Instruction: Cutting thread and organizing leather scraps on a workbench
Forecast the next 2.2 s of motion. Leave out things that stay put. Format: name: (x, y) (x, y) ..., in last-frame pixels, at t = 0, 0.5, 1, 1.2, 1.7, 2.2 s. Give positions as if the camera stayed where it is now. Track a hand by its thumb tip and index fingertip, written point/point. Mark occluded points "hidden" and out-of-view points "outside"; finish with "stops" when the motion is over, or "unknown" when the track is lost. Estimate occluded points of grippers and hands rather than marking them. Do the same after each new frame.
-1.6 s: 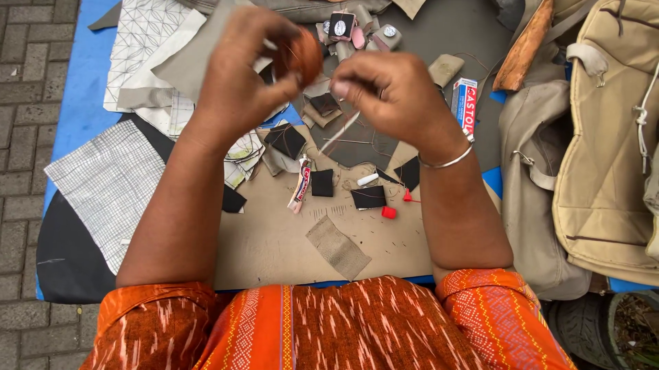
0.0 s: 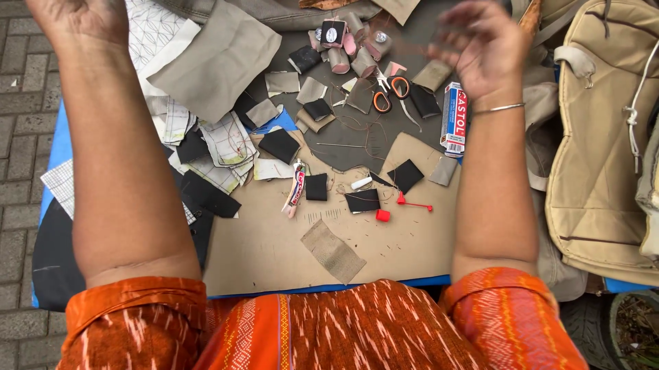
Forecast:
ball of orange thread: hidden (285, 38) (335, 110) (347, 123) (308, 107) (297, 84)
right hand: (463, 32)/(450, 20) (370, 95)/(372, 90) (376, 80)/(376, 77) (367, 64)/(367, 58) (465, 57)/(425, 22) (339, 84)/(331, 72)

